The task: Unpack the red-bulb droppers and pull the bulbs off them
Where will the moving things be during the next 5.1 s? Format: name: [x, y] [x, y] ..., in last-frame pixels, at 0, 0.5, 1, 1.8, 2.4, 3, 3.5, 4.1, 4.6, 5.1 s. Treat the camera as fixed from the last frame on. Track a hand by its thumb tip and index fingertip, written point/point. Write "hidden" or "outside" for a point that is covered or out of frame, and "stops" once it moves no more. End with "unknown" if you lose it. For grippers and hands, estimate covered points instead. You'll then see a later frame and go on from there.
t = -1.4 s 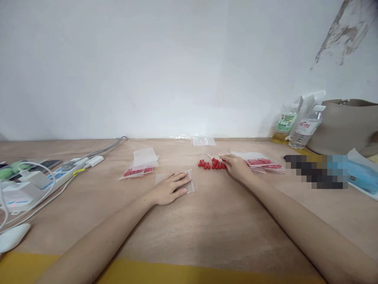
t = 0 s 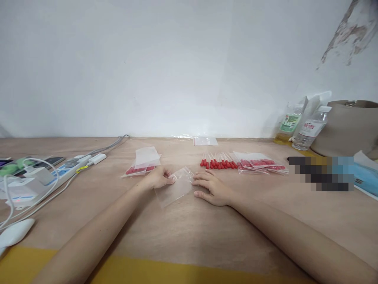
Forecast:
clear zip bag: [175, 187] [143, 157] [155, 155] stops
clear zip bag: [136, 170] [136, 170] [141, 169] [180, 176] [182, 176] [184, 176] [185, 175] [185, 177] [190, 185] [190, 185]
left hand: [176, 181]/[171, 179] [137, 155]/[129, 151] [142, 173]/[140, 172] [188, 188]/[184, 184] [191, 189]/[189, 191] [194, 188]/[192, 189] [194, 185]/[192, 186] [189, 178]/[189, 182] [185, 191]/[191, 179] [186, 190]/[190, 179]
right hand: [196, 195]/[191, 186] [198, 191]/[194, 183] [198, 192]/[195, 184] [202, 186]/[198, 178] [201, 186]/[196, 188] [200, 186]/[199, 190] [197, 184]/[195, 186] [196, 187]/[194, 190] [204, 183]/[200, 183] [199, 195]/[196, 180]

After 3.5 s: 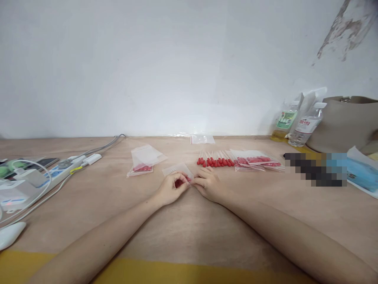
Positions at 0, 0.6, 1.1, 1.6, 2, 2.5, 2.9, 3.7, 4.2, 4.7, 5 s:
clear zip bag: [180, 174] [180, 176] [185, 184] stops
bunch of red-bulb droppers: hidden hidden hidden hidden hidden [192, 180] [193, 179] [214, 159] hidden hidden hidden
left hand: [190, 184]/[188, 185] [185, 177]/[185, 181] [181, 190]/[187, 178] [182, 190]/[186, 178] [182, 195]/[185, 177] [182, 192]/[185, 178] stops
right hand: [193, 183]/[191, 184] [192, 186]/[190, 189] [200, 181]/[196, 182] [195, 193]/[192, 179] [194, 187]/[189, 183] [192, 186]/[191, 181] [197, 178]/[199, 176] [217, 159]/[214, 158] [199, 184]/[198, 181] [193, 182]/[190, 179] [194, 190]/[188, 180]

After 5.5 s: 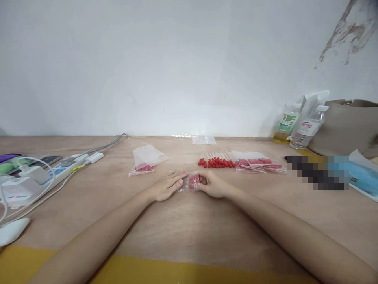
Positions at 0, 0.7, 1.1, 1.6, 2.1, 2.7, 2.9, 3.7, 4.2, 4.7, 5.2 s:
clear zip bag: [186, 183] [188, 182] [187, 181] [185, 180] [178, 177] [173, 180] [172, 180] [175, 184] [137, 159] stops
bunch of red-bulb droppers: [193, 182] [198, 178] [197, 182] [217, 161] [201, 160] [197, 161] [197, 162] [197, 161] hidden hidden hidden
clear zip bag: [144, 167] [144, 167] [144, 167] [144, 167] [144, 167] [144, 167] [144, 167] [144, 167] [144, 167] [144, 167] [165, 171]
right hand: [194, 186]/[192, 182] [201, 181]/[200, 175] [197, 188]/[195, 183] [224, 158]/[222, 156] [204, 162]/[201, 160] [195, 165]/[199, 163] [193, 166]/[198, 161] [194, 192]/[188, 184] [195, 191]/[190, 183] [195, 191]/[190, 183] [196, 190]/[191, 178]

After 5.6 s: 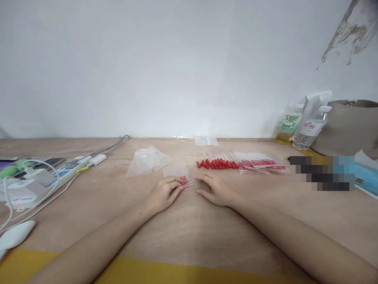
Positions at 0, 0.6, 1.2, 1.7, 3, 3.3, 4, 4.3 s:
clear zip bag: [178, 175] [177, 176] [178, 176] [180, 176] [185, 188] stops
left hand: [182, 188]/[185, 189] [184, 189]/[183, 190] [184, 190]/[182, 189] [184, 187]/[184, 189] [183, 193]/[186, 182] stops
right hand: [199, 192]/[194, 179] [189, 188]/[185, 189] [188, 187]/[185, 189] [186, 187]/[185, 189] [195, 198]/[190, 179] [192, 194]/[185, 186] [193, 187]/[188, 181] [191, 184]/[190, 180]

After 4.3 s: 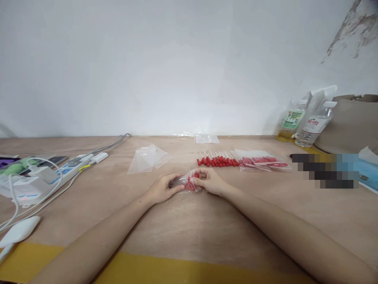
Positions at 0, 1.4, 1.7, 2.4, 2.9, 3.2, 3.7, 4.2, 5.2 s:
clear zip bag: [186, 182] [187, 182] [186, 183] [186, 183] [178, 186] [180, 184] [174, 187] [146, 162] [143, 162]
bunch of red-bulb droppers: [193, 178] [223, 157] hidden hidden hidden hidden hidden hidden hidden
bunch of red-bulb droppers: [188, 185] [187, 185] [188, 185] [194, 177] [216, 142] [211, 155] [218, 157] hidden hidden
clear zip bag: hidden hidden hidden hidden hidden [247, 159] [247, 159] [248, 160] [232, 175]
left hand: [184, 186]/[185, 177] [183, 186]/[183, 176] [184, 187]/[186, 175] [183, 190]/[186, 172] [182, 189]/[188, 175] [179, 179]/[182, 173] [170, 180]/[168, 179] [141, 162]/[139, 159] [178, 168]/[180, 167]
right hand: [191, 181]/[190, 178] [222, 156]/[220, 157] [195, 184]/[193, 183] [197, 179]/[195, 179] [223, 143]/[222, 143] [211, 152]/[209, 154] [216, 156]/[218, 157] [246, 163]/[247, 165] [226, 153]/[227, 155]

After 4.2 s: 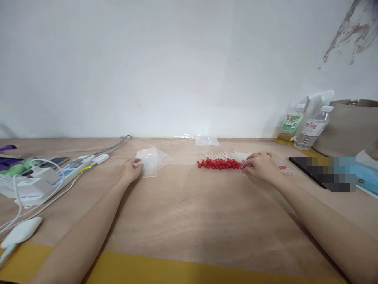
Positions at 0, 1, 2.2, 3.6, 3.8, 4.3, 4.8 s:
clear zip bag: [248, 163] [232, 177] [204, 187] [203, 191] [203, 190] [204, 190] [208, 189]
left hand: [142, 163]/[140, 160] [179, 170]/[181, 169] [192, 182]/[189, 178] [191, 187]/[193, 177] [189, 184]/[193, 175] [193, 185]/[196, 186] [191, 185]/[193, 189]
right hand: [246, 166]/[247, 168] [226, 156]/[227, 157] [203, 178]/[200, 177] [195, 180]/[194, 184] [195, 180]/[193, 185] [196, 181]/[195, 184] [199, 178]/[197, 180]

